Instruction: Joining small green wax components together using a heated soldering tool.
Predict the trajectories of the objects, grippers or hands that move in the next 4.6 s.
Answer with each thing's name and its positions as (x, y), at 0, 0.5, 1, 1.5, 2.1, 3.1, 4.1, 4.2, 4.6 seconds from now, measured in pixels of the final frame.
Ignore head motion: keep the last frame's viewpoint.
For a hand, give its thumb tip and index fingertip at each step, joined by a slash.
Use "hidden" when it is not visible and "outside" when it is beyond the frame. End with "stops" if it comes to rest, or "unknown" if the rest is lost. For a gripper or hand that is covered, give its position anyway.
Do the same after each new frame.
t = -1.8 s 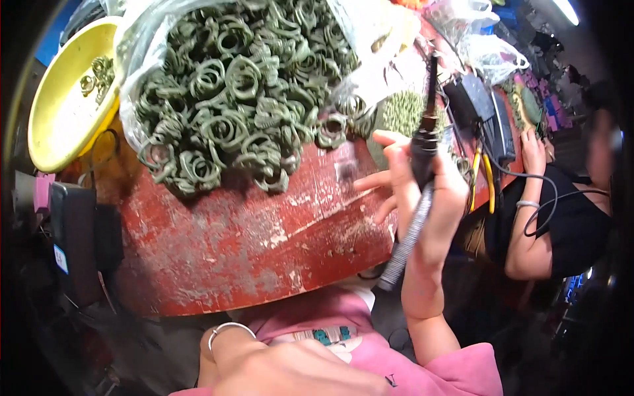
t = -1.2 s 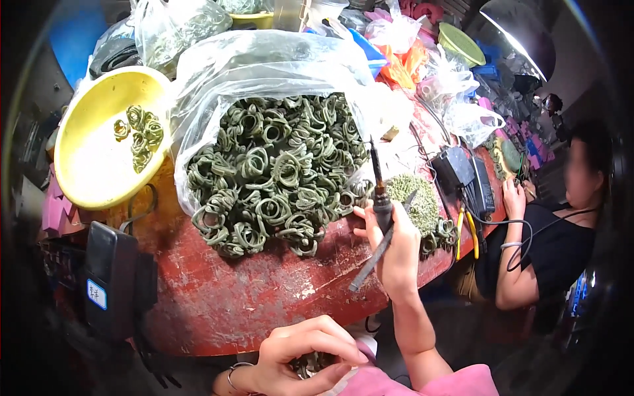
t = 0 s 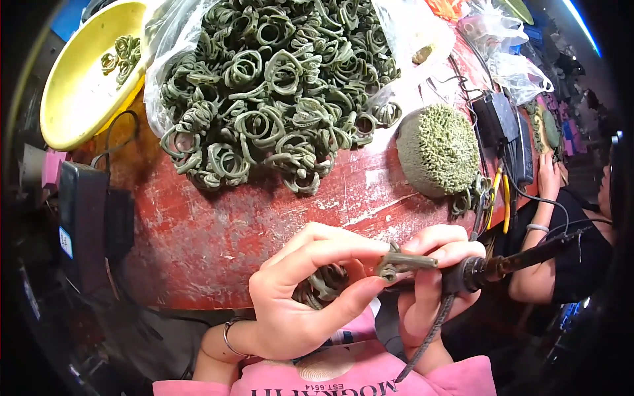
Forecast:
black soldering iron: (480, 271) (482, 272) (509, 222) (525, 194) (419, 109) (492, 270) (490, 244) (516, 222) (522, 193)
flat metal blade: (441, 315) (443, 312) (476, 265) (494, 238) (411, 169) (462, 308) (476, 277) (493, 266) (499, 235)
handful of green wax rings: (320, 285) (327, 281) (340, 266) (332, 262) (296, 269) (335, 283) (366, 262) stops
green wax ring piece: (401, 263) (406, 259) (478, 208) (483, 184) hidden hidden hidden hidden hidden
green wax ring piece: (387, 114) (387, 114) (387, 114) (387, 114) hidden (401, 266) (446, 227) (490, 193) (480, 183)
left hand: (384, 287)/(371, 249) (382, 277)/(383, 241) (380, 261)/(384, 236) (365, 251)/(371, 238) (332, 256)/(341, 244) (388, 281)/(386, 241) (399, 254)/(404, 222) (399, 254)/(407, 227) (394, 249)/(402, 232)
right hand: (425, 271)/(434, 256) (426, 270)/(434, 259) (479, 215)/(486, 205) (501, 193)/(504, 182) (401, 122)/(399, 119) (456, 279)/(457, 258) (459, 232)/(462, 228) (491, 208)/(490, 207) (502, 185)/(502, 178)

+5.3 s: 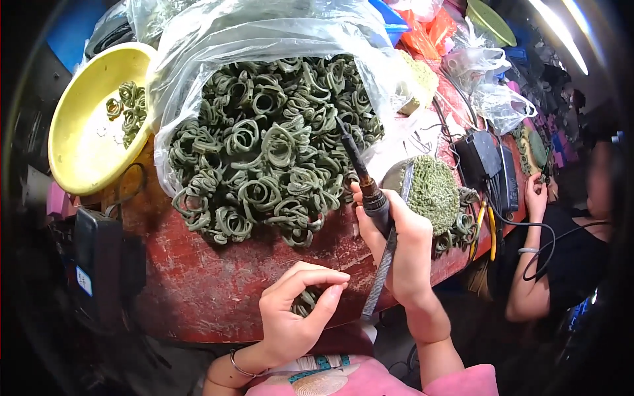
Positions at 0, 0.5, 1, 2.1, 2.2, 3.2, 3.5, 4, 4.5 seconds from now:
black soldering iron: (372, 196) (386, 209) (374, 206) (455, 293) (452, 295) (447, 281) (468, 299) (452, 288) (444, 267)
flat metal blade: (389, 247) (400, 258) (391, 252) (433, 320) (432, 320) (435, 286) (438, 291) (450, 307) (446, 304)
handful of green wax rings: (307, 300) (307, 301) (310, 302) (329, 298) (330, 297) (329, 293) (330, 293) (333, 299) (331, 294)
green wax ring piece: (349, 186) (354, 197) (352, 197) (377, 296) (377, 295) (361, 288) (363, 288) (369, 301) (364, 296)
left hand: (336, 288)/(340, 279) (336, 286)/(342, 280) (338, 288)/(344, 281) (372, 292)/(366, 271) (371, 289)/(366, 270) (356, 283)/(364, 277) (359, 284)/(365, 278) (373, 299)/(369, 285) (368, 287)/(360, 279)
right hand: (368, 210)/(368, 199) (369, 230)/(376, 207) (369, 220)/(374, 200) (400, 318)/(407, 288) (396, 323)/(406, 289) (409, 290)/(399, 261) (433, 303)/(407, 276) (435, 302)/(423, 285) (425, 275)/(436, 273)

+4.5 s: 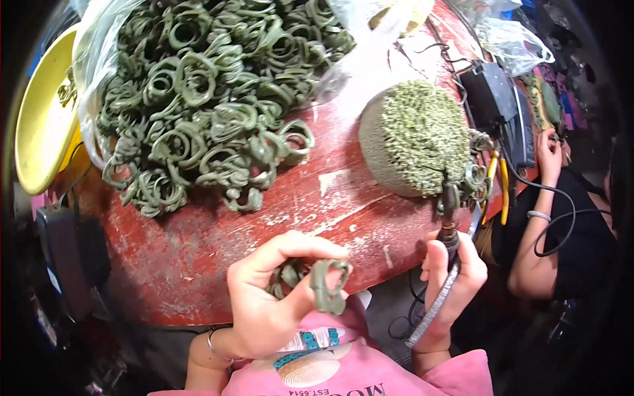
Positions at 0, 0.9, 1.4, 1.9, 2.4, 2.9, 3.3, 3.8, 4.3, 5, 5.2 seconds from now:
black soldering iron: (448, 234) (398, 280) (400, 279) (402, 279) (405, 281) (416, 284) (426, 289) (452, 284) (452, 285) (458, 295) (442, 276)
flat metal blade: (448, 282) (416, 301) (416, 301) (417, 300) (419, 300) (425, 302) (413, 313) (428, 315) (427, 313) (432, 296) (428, 281)
handful of green wax rings: (288, 277) (286, 272) (286, 272) (285, 272) (285, 271) (287, 275) (302, 289) (302, 298) (308, 308) (290, 285) (286, 292)
green wax ring piece: (330, 285) (327, 268) (332, 268) (331, 267) (330, 267) (336, 266) (358, 272) (375, 268) (380, 274) (346, 283) (344, 296)
left hand: (338, 269)/(329, 255) (323, 261)/(323, 242) (326, 259)/(326, 241) unknown
right hand: (423, 243)/(437, 240) (366, 299)/(392, 274) (365, 299)/(393, 274) (367, 297)/(394, 271) (369, 300)/(395, 274) (381, 308)/(394, 279) (348, 307)/(373, 270) (370, 294)/(393, 274) (390, 290)/(399, 268) (401, 304)/(389, 303) (405, 289)/(390, 279)

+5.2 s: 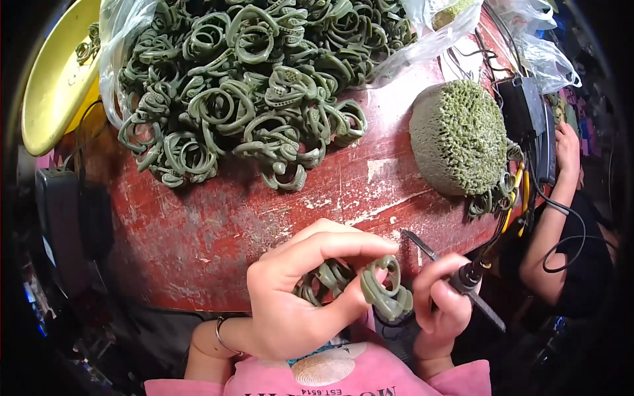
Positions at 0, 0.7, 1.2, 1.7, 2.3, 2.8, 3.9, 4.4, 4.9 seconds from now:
black soldering iron: (470, 275) (507, 319) (499, 307) (492, 303) (494, 289) (489, 279) (480, 294) stops
flat metal blade: (456, 279) (476, 299) (497, 284) (490, 278) (488, 266) (484, 257) (483, 264) stops
handful of green wax rings: (323, 281) (339, 281) (338, 284) (353, 300) (351, 302) (349, 302) (342, 294) (340, 297) (336, 301)
green wax ring piece: (385, 288) (372, 271) (391, 282) (422, 282) (430, 281) (429, 278) (403, 277) (389, 290) (383, 296)
left hand: (387, 277)/(379, 246) (383, 268)/(391, 262) (389, 281)/(386, 250) (408, 297)/(406, 254) (392, 303)/(411, 253) (387, 302)/(407, 253) (383, 291)/(397, 248) (388, 292)/(401, 254) (384, 290)/(400, 254)
right hand: (434, 285)/(418, 274) (480, 324)/(451, 285) (446, 301)/(439, 285) (434, 299)/(444, 269) (437, 290)/(443, 261) (434, 283)/(441, 257) (419, 292)/(429, 263) (418, 296)/(423, 273) (414, 296)/(423, 274)

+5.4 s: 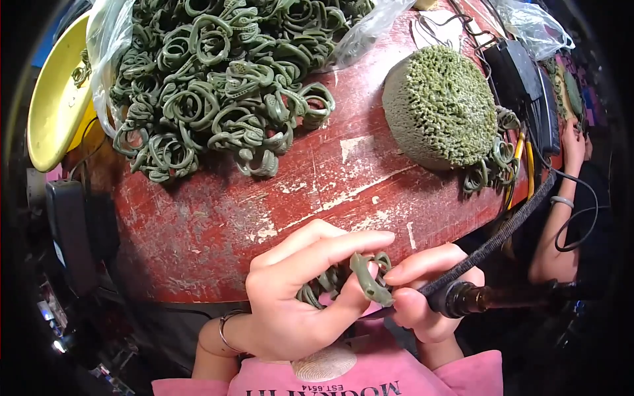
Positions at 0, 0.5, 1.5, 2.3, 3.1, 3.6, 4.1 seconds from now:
black soldering iron: (473, 299) (472, 288) (478, 269) (470, 250) (458, 263) (429, 262) (430, 261)
flat metal blade: (475, 257) (473, 251) (466, 237) (451, 233) (468, 282) (446, 283) (447, 283)
handful of green wax rings: (322, 286) (316, 285) (317, 287) (322, 298) (320, 265) stops
green wax ring piece: (371, 277) (398, 260) (408, 254) (398, 246) (359, 203) (353, 196) (355, 194)
left hand: (374, 269)/(378, 236) (355, 271)/(376, 230) (357, 271)/(378, 229) (377, 288)/(385, 271) (357, 238)/(358, 224) (348, 235)/(352, 219) (352, 236)/(355, 218)
right hand: (390, 297)/(393, 269) (394, 281)/(404, 255) (402, 277)/(409, 246) (404, 268)/(401, 246) (418, 279)/(453, 244) (400, 283)/(430, 257) (399, 281)/(431, 256)

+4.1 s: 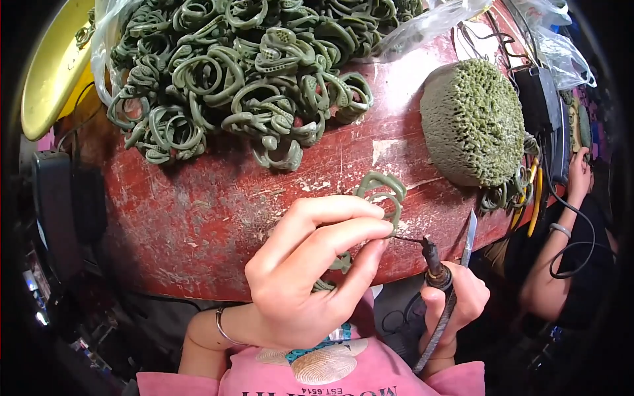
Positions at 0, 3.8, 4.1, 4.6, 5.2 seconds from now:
black soldering iron: (437, 273) (438, 277) (438, 276) (441, 276) (457, 278)
right hand: (405, 291)/(437, 268) (404, 293)/(434, 269) (406, 291)/(435, 269) (408, 292)/(435, 270) (432, 297)/(438, 271)

